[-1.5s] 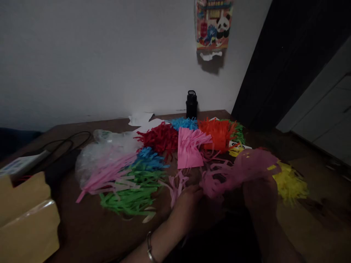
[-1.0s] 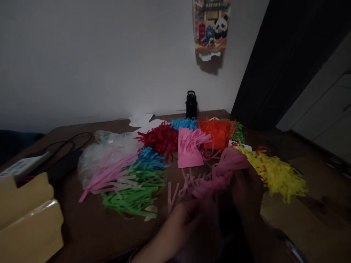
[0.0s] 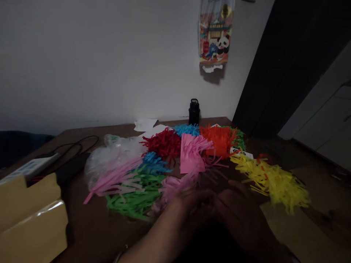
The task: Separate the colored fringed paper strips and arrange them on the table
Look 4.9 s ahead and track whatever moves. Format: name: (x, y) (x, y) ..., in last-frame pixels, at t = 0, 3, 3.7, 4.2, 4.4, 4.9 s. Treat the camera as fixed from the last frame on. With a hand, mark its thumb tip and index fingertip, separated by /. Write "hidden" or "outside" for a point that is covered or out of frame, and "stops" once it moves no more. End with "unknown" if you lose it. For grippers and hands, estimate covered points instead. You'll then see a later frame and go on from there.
pink fringed paper sheet: (178, 188) (185, 167) stops
small pink paper strip: hidden hidden (141, 239) (146, 251) (147, 251) (155, 247)
left hand: (210, 207)/(218, 202) (101, 200)/(109, 199) (135, 241)/(142, 238) (142, 251)/(147, 257) (143, 246)/(147, 251) (150, 248)/(150, 257)
right hand: (225, 210)/(211, 202) (146, 243)/(146, 238) (148, 242)/(145, 252) (147, 253)/(153, 262) (147, 257)/(150, 251) (155, 254)/(154, 248)

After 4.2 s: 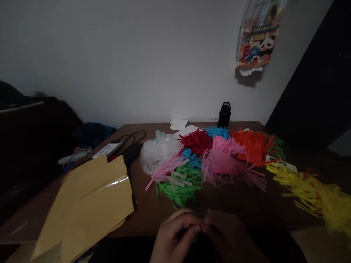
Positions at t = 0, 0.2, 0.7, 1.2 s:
right hand: (205, 227)/(206, 237) (205, 230)/(204, 227) (203, 233)/(202, 227) (208, 231)/(199, 226)

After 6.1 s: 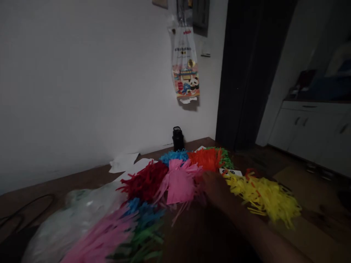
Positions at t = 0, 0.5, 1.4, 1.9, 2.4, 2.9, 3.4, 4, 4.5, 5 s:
stack of yellow fringed paper: (264, 196) (252, 192) (226, 229) (223, 235) (220, 242) (209, 233) (211, 238) (211, 241) (207, 259) (203, 262)
orange paper strip: (250, 174) (250, 174) (211, 219) (207, 227) (201, 237) (185, 231) (201, 246) outside hidden hidden
right hand: (205, 181)/(204, 180) (254, 190)/(250, 188) (240, 218)/(235, 201) unknown

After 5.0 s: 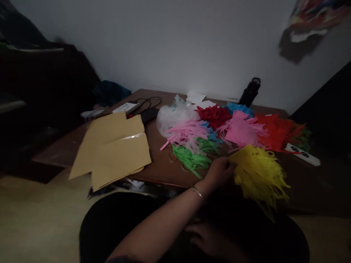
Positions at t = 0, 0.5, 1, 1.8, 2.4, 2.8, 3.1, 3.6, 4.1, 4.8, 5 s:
stack of yellow fringed paper: (259, 173) (261, 166) (261, 165) stops
left hand: (235, 165)/(236, 169) (245, 166)/(239, 177) (244, 165)/(238, 179) (245, 171)/(236, 180) (245, 173)/(239, 179) (243, 174)/(239, 177) (242, 175)/(240, 180) stops
right hand: (196, 242)/(192, 240) (248, 175)/(243, 175) (250, 178)/(246, 179) (259, 169)/(251, 169) (247, 177)/(246, 179) (247, 176)/(245, 179) (248, 176)/(247, 176) (248, 178)/(248, 176) (247, 178)/(246, 177) stops

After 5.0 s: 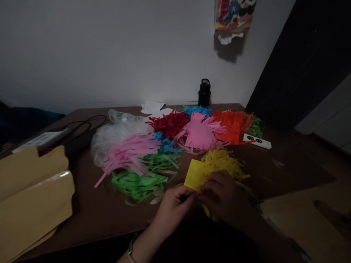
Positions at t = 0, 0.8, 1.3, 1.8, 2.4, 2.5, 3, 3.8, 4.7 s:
stack of yellow fringed paper: (213, 172) (214, 170) (213, 171) (213, 172) (217, 185) (219, 188) (218, 191) (225, 136) (260, 151)
single yellow fringed paper sheet: hidden hidden hidden hidden hidden hidden hidden (350, 184) (274, 194)
left hand: (198, 194)/(199, 200) (197, 195)/(199, 203) (196, 197)/(194, 204) (196, 198)/(193, 206) (195, 194)/(199, 193) (202, 187)/(201, 177) (204, 177)/(209, 179) (226, 107)/(218, 111) unknown
right hand: (200, 195)/(204, 195) (205, 191)/(204, 198) (209, 183)/(204, 182) (203, 192)/(193, 177) (204, 175)/(202, 181) (207, 172)/(206, 179) (229, 158)/(224, 162) outside (292, 179)/(271, 175)

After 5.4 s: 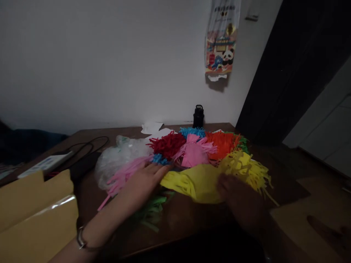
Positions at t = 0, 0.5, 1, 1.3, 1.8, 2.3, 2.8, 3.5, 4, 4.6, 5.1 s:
single yellow fringed paper sheet: (200, 183) (197, 196) (195, 201) (198, 202) (198, 204) (198, 203) (203, 206) (198, 202) (194, 201) stops
left hand: (158, 179)/(173, 170) (191, 222)/(200, 215) (172, 222)/(181, 211) (192, 220)/(198, 221) (189, 224)/(197, 224) (187, 222)/(195, 224) (188, 222)/(196, 222) (187, 216)/(192, 219) (182, 197)/(181, 201) (184, 214)/(186, 204) (172, 204)/(174, 202)
right hand: (229, 196)/(213, 186) (211, 216)/(201, 210) (210, 217)/(202, 214) (211, 218)/(204, 217) (212, 220)/(208, 223) (211, 216)/(204, 215) (220, 204)/(220, 194) (210, 209)/(206, 212) (205, 192)/(206, 197) stops

